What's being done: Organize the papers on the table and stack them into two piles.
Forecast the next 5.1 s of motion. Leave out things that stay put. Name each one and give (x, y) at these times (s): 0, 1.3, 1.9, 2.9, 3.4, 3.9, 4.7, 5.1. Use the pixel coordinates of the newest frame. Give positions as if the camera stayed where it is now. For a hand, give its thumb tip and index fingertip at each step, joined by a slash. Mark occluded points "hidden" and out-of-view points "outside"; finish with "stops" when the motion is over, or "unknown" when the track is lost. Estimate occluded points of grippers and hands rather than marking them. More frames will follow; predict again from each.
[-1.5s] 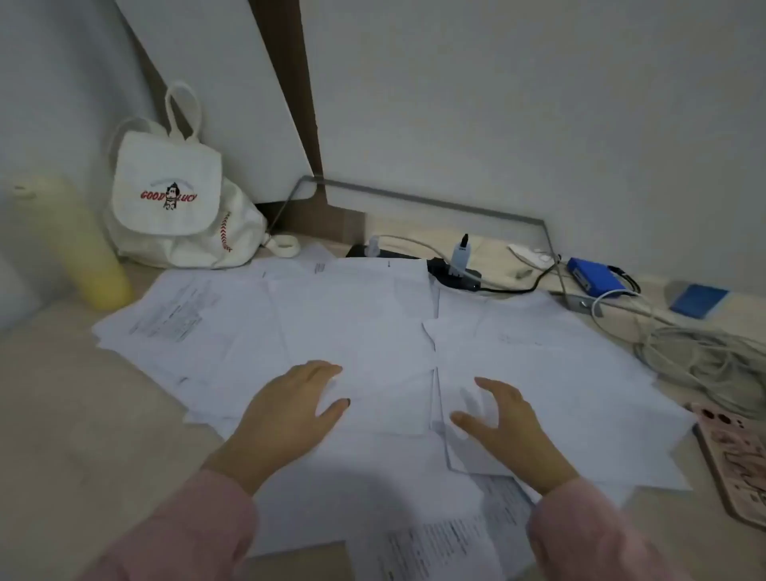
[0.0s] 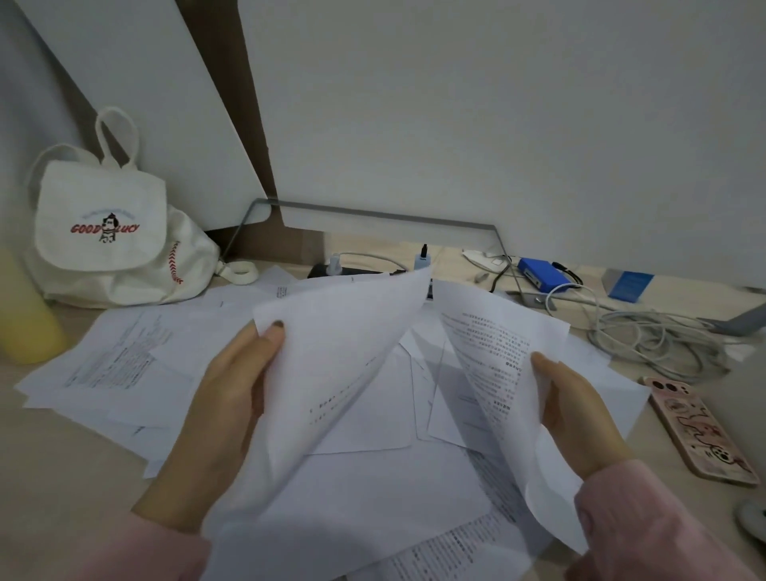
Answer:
stack of printed papers: (329, 359) (237, 410) (215, 426) (318, 442) (341, 445) (360, 431) (340, 417) (327, 432)
densely printed sheet: (503, 371) (400, 427) (344, 365) (351, 360) (380, 400) (367, 424) (340, 417) (334, 427)
printed worksheet: hidden (506, 396) (506, 396) (506, 396) (506, 396) (506, 396) (496, 379) (437, 444)
left hand: (281, 325)/(310, 321) (171, 432)/(195, 449) (170, 443)/(194, 444) (257, 471)/(267, 452) (318, 471)/(322, 448) (339, 461)/(341, 436) (289, 456)/(256, 403) (291, 460)/(300, 428)
right hand: (529, 354)/(510, 356) (492, 382)/(498, 392) (423, 412)/(413, 424) (401, 402)/(409, 412) (390, 432)/(378, 434) (438, 441)/(439, 406) (484, 429)/(491, 422) (430, 380)/(426, 402)

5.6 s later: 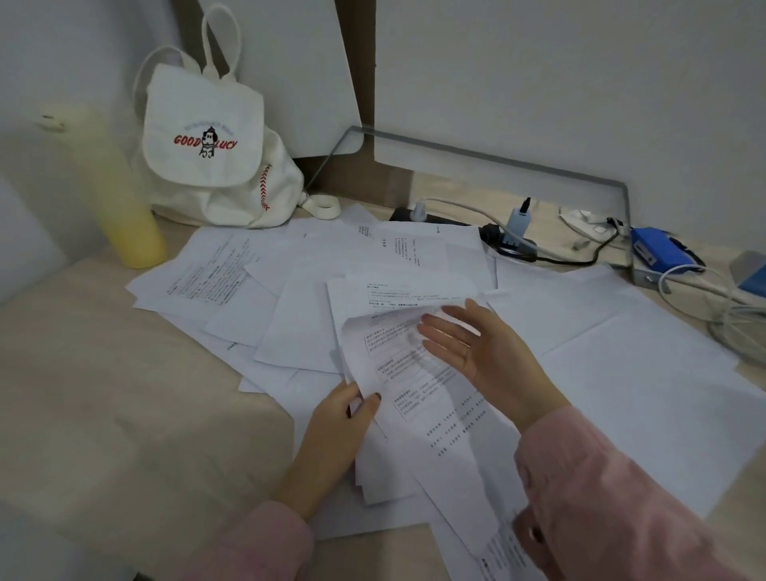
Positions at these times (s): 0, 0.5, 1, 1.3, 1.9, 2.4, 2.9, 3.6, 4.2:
stack of printed papers: (395, 383) (414, 391) (423, 383) (433, 387) (439, 395) (442, 443) (408, 388) (415, 389) (436, 396)
printed worksheet: (425, 401) (428, 391) (428, 376) (439, 382) (444, 397) (448, 451) (408, 357) hidden hidden
printed worksheet: (646, 401) (646, 401) (646, 401) (646, 401) (605, 381) (489, 313) (509, 413) (425, 397) (437, 390)
left hand: (378, 392)/(388, 390) (362, 361)/(357, 385) (363, 350)/(352, 348) (368, 379)/(370, 331) (366, 387)/(362, 339) (371, 377)/(382, 364) (358, 356)/(365, 346) (366, 370)/(352, 337) (372, 371)/(356, 337)
right hand: (461, 301)/(436, 307) (529, 430)/(555, 383) (560, 437)/(568, 379) (578, 414)/(579, 395) (623, 390)/(609, 360) (615, 313)/(591, 274) (584, 319)/(585, 311) (464, 303)/(458, 281) (568, 406)/(579, 352)

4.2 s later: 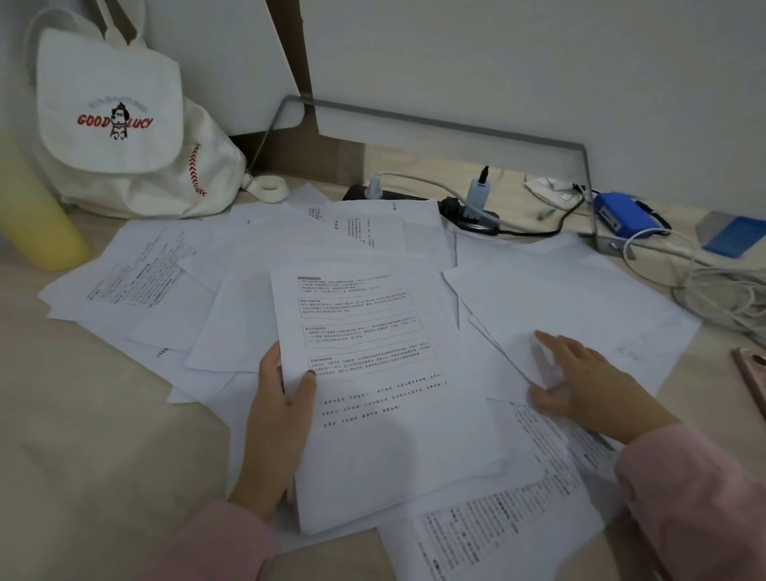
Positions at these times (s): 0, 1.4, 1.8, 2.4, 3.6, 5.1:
stack of printed papers: (383, 389) hidden (365, 407) (320, 405) (379, 411) (349, 424)
few printed sheets with tables: (563, 317) (462, 345) (483, 327) (448, 380) (391, 375) (387, 334)
right hand: (525, 387)/(538, 329) (536, 316)/(511, 314) (516, 274)/(494, 291) (581, 345)/(572, 361) (535, 363)/(508, 353) (446, 331)/(439, 325)

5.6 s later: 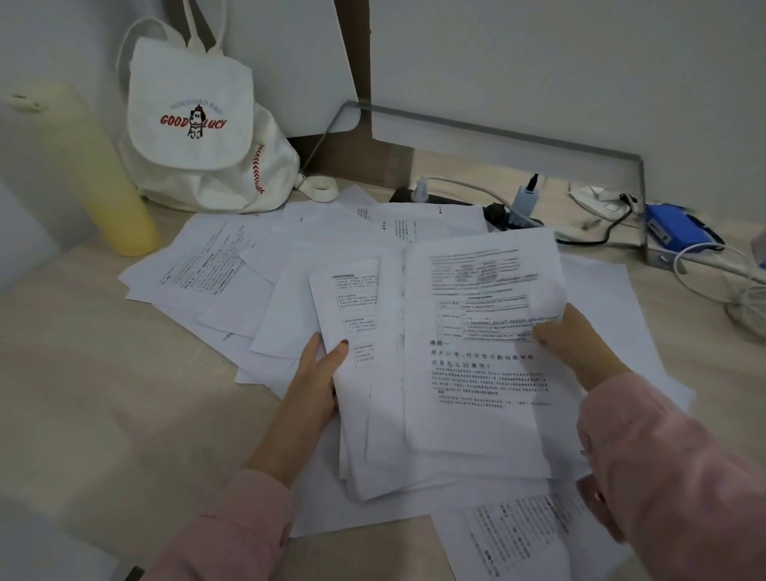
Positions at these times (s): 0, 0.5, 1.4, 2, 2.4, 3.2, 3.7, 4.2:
stack of printed papers: (395, 377) (421, 389) (440, 392) (429, 387) (414, 404) (431, 423) (412, 407) (431, 390)
few printed sheets with tables: (479, 347) (421, 383) (434, 379) (430, 375) (408, 416) (431, 429) (379, 304) hidden
printed worksheet: (604, 305) (604, 305) (618, 322) (644, 232) (527, 354) (453, 322) (486, 356) (442, 394)
left hand: (354, 342)/(351, 323) (365, 364)/(351, 330) (369, 365)/(358, 329) (368, 360)/(336, 311) (370, 346)/(384, 341) (389, 358)/(374, 382) (370, 342)/(359, 318) (371, 371)/(361, 327)
right hand: (535, 331)/(525, 321) (530, 332)/(541, 310) (680, 330)/(676, 321) (609, 295)/(592, 273) (452, 416)/(431, 399) (471, 386)/(462, 361) (548, 345)/(541, 347) (495, 316)/(478, 299)

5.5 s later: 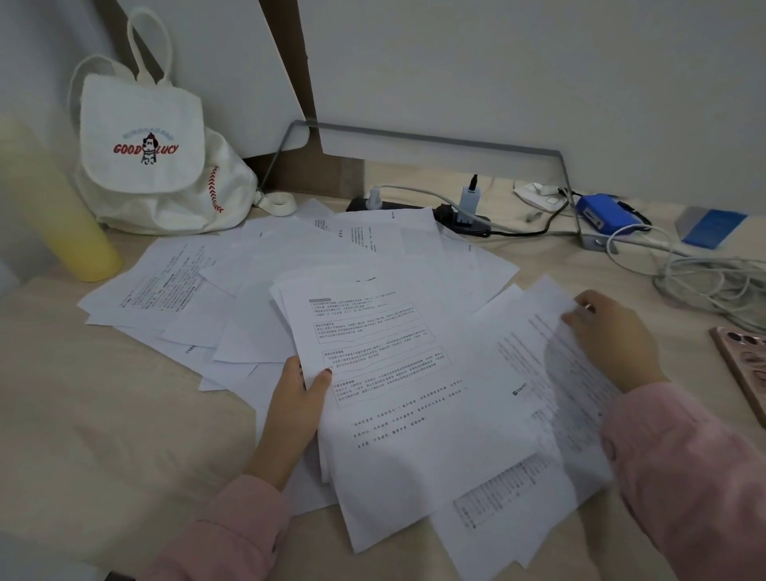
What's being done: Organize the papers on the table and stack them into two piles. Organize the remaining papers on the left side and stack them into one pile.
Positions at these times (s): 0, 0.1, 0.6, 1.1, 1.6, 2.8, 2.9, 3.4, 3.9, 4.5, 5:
stack of printed papers: (401, 389) (400, 387) (395, 387) (393, 400) (385, 397) (420, 240) (407, 254) (414, 282) (427, 285) (615, 439) (614, 451)
printed worksheet: (401, 389) (407, 387) (396, 394) (392, 407) hidden hidden hidden hidden hidden hidden hidden
densely printed sheet: (557, 371) (571, 349) (560, 145) (456, 240) (396, 381) (418, 238) (404, 252) (412, 281) (428, 285) (621, 441) (617, 451)
left hand: (327, 363)/(320, 356) (329, 362)/(324, 352) (332, 359)/(323, 341) (318, 363)/(315, 343) (298, 328)/(324, 320) (339, 258)/(314, 228) (321, 271)/(301, 237) (346, 315)/(331, 291) (356, 314)/(350, 299) (567, 420)/(553, 378) (562, 406)/(577, 380)
right hand: (569, 309)/(571, 310) (599, 273)/(603, 269) (719, 42)/(700, 58) (592, 232)/(580, 232) (496, 376)/(512, 392) (492, 270)/(483, 243) (496, 273)/(487, 239) (479, 317)/(471, 286) (511, 310)/(491, 303) (718, 447)/(701, 421) (678, 436)/(702, 398)

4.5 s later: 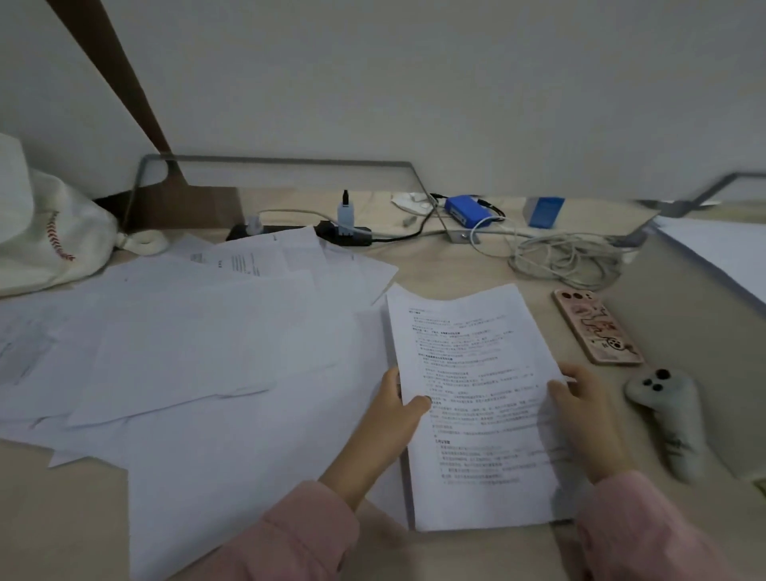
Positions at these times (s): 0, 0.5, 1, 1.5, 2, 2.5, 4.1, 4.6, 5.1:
stack of printed papers: (485, 401) (484, 411) (470, 359) stops
densely printed sheet: (485, 401) (484, 411) (470, 359) stops
small bunch of printed sheets: (197, 341) (197, 341) (197, 341) (182, 336) (168, 308) (104, 325) (231, 347) (188, 398) (165, 363)
left hand: (433, 394)/(422, 360) (426, 383)/(436, 357) (234, 379)/(203, 340) (210, 381)/(177, 391) (134, 355)/(146, 368) (54, 349)/(76, 325) (62, 421)/(81, 394) (109, 425)/(120, 410) (81, 426)/(104, 403)
right hand: (553, 386)/(540, 368) (524, 385)/(539, 349) (324, 354)/(327, 335) (268, 353)/(261, 351) (290, 303)/(282, 310) (237, 309)/(216, 313) (387, 308)/(381, 308) (294, 350)/(297, 359) (285, 388)/(274, 392)

